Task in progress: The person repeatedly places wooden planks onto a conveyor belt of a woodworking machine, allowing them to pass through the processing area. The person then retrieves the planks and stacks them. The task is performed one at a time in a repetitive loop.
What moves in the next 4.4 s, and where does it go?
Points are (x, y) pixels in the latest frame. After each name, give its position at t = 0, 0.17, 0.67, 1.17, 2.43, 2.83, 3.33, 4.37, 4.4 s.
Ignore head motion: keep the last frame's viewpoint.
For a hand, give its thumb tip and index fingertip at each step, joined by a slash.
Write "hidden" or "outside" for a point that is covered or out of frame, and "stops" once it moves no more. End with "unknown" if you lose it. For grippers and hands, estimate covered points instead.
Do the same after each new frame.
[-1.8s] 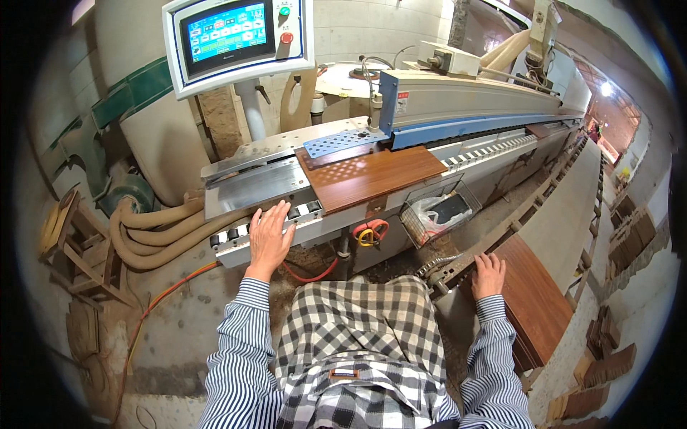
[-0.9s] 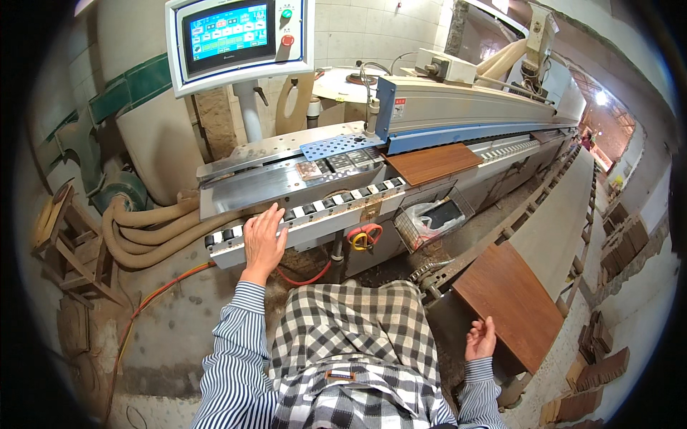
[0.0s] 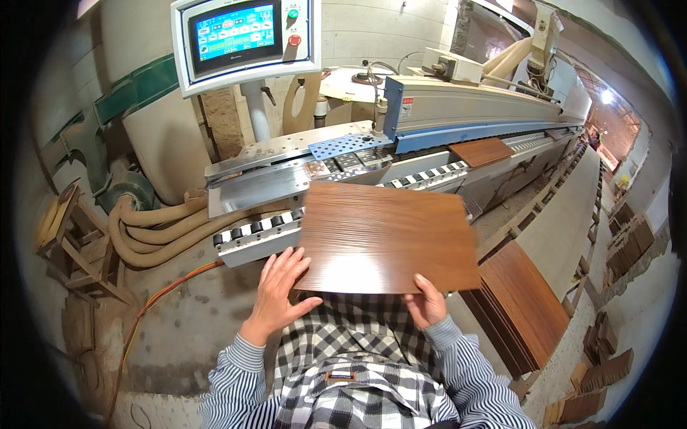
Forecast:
brown wooden plank: (386, 239) (335, 230) (295, 193) (307, 190) (357, 195) (363, 195) (346, 165) (536, 129) (536, 129)
left hand: (319, 296)/(305, 258) (285, 291)/(267, 262) (255, 239)/(239, 220) (253, 239)/(238, 221) (245, 237)/(233, 220) (240, 240)/(230, 220) (249, 243)/(234, 223) (242, 221)/(236, 223) (241, 222)/(236, 223)
right hand: (419, 278)/(413, 274) (367, 253)/(361, 251) (390, 304)/(389, 293) (473, 428)/(455, 421) (403, 404)/(414, 399) outside/(354, 420) (401, 326)/(398, 323) (473, 287)/(476, 273) (472, 290)/(475, 276)

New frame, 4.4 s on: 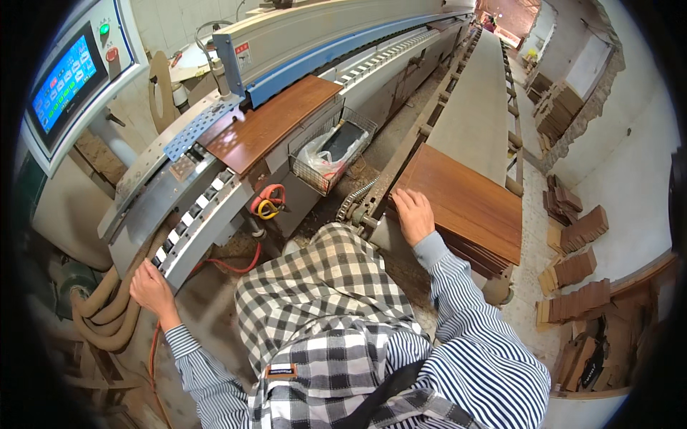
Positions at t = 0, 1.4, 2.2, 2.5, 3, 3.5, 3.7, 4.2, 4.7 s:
brown wooden plank: (464, 201) (215, 234) (129, 223) (134, 218) (131, 218) (136, 204) (155, 188) (294, 71) (294, 71)
left hand: (146, 261)/(145, 264) (216, 308)/(187, 277) (163, 278)/(137, 268) (160, 280)/(137, 269) (155, 286)/(136, 273) (172, 261)/(147, 244) (182, 245)/(158, 229) (188, 235)/(174, 219) unknown
right hand: (398, 210)/(395, 195) (297, 226)/(291, 222) (330, 283)/(324, 272) (328, 279)/(324, 273) (328, 280)/(325, 273) (328, 280)/(324, 274) (328, 280)/(323, 273) (384, 203)/(381, 183) (387, 253)/(386, 247)

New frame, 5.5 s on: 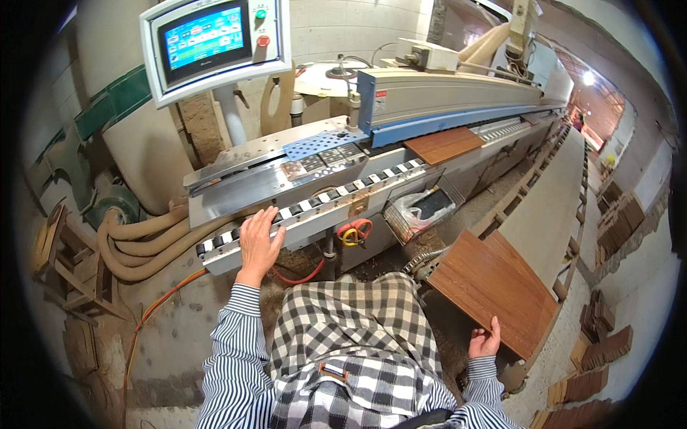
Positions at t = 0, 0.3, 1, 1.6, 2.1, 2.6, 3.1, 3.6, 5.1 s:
brown wooden plank: (494, 292) (418, 244) (272, 197) (275, 197) (277, 196) (301, 188) (352, 175) (503, 123) (503, 123)
brown wooden plank: (522, 265) (522, 265) (522, 265) (522, 265) (522, 265) (522, 265) (522, 265) (513, 288) (420, 248)
left hand: (282, 231)/(274, 211) (305, 279)/(295, 246) (235, 248)/(216, 230) (232, 247)/(210, 227) (217, 253)/(205, 235) (236, 245)/(222, 225) (287, 224)/(277, 200) (291, 228)/(285, 206) (307, 277)/(296, 242)
right hand: (497, 316)/(493, 315) (444, 283)/(439, 279) (350, 273)/(342, 263) (384, 321)/(383, 311) (385, 321)/(383, 311) unknown

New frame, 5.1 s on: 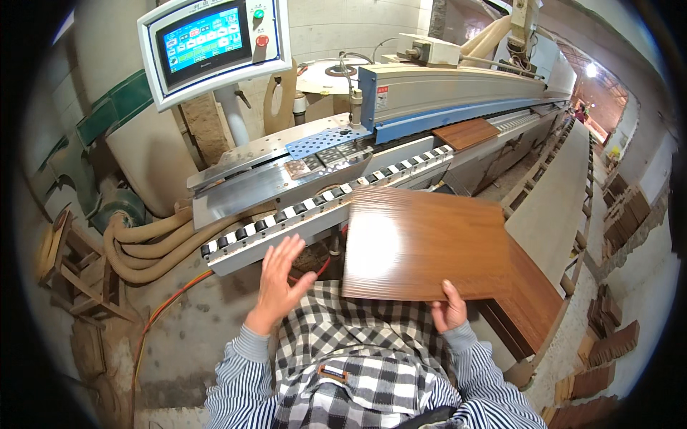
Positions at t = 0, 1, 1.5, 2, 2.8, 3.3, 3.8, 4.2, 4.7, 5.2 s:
brown wooden plank: (427, 246) (270, 194) (276, 197) (281, 196) (341, 178) (463, 132) stops
brown wooden plank: (532, 294) (532, 294) (532, 294) (532, 294) (532, 294) (521, 284) (517, 286) (499, 295) (454, 257) (291, 227)
left hand: (314, 276)/(302, 242) (241, 248)/(216, 224) (238, 248)/(215, 223) (226, 252)/(211, 231) (282, 227)/(270, 202) (286, 229)/(280, 207) (285, 230)/(280, 210) unknown
right hand: (447, 283)/(442, 279) (390, 322)/(391, 307) (392, 322)/(392, 310) (393, 322)/(392, 310) (426, 302)/(427, 291) (466, 280)/(463, 266) (503, 306)/(493, 311) (499, 317)/(488, 316) (468, 296)/(463, 292) (333, 245)/(324, 245)

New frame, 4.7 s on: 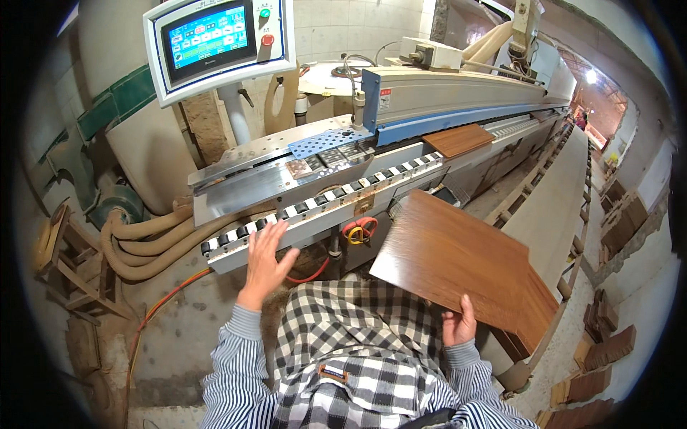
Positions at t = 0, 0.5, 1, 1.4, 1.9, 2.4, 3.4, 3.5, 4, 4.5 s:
brown wooden plank: (453, 257) (300, 223) (275, 197) (282, 196) (284, 197) (294, 194) (502, 124) stops
brown wooden plank: (538, 308) (538, 308) (538, 308) (538, 308) (538, 308) (538, 308) (515, 288) (515, 287) (513, 288) (505, 295)
left hand: (296, 254)/(285, 225) (268, 285)/(250, 262) (245, 243)/(223, 224) (241, 245)/(215, 223) (233, 248)/(212, 224) (230, 249)/(214, 227) (286, 230)/(280, 208) stops
right hand: (466, 297)/(461, 293) (331, 245)/(323, 246) (389, 307)/(389, 293) (399, 311)/(399, 298) (400, 312)/(399, 298) (399, 312)/(399, 298) (467, 277)/(465, 262) (466, 276)/(464, 261) (458, 300)/(457, 288) (490, 314)/(482, 317)

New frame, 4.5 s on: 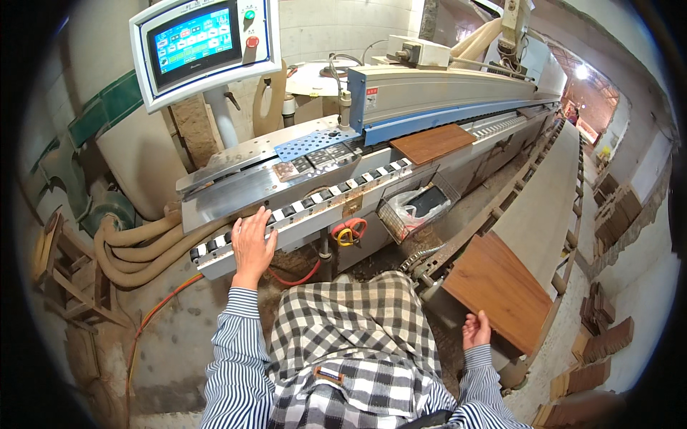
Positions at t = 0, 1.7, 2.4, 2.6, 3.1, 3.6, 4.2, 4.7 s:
brown wooden plank: (499, 292) (264, 203) (266, 206) (267, 204) (311, 187) (359, 173) stops
brown wooden plank: (513, 261) (513, 261) (513, 261) (513, 261) (513, 261) (509, 286) (504, 288) (491, 295)
left hand: (274, 233)/(267, 212) (224, 250)/(200, 232) (212, 259)/(194, 239) (212, 258)/(194, 238) (262, 235)/(245, 212) (276, 234)/(268, 210) stops
right hand: (485, 312)/(477, 315) (382, 322)/(382, 310) (382, 321)/(381, 311) (382, 321)/(380, 311) (386, 320)/(382, 309) (453, 278)/(453, 261) (487, 302)/(475, 309) (491, 316)/(484, 318)

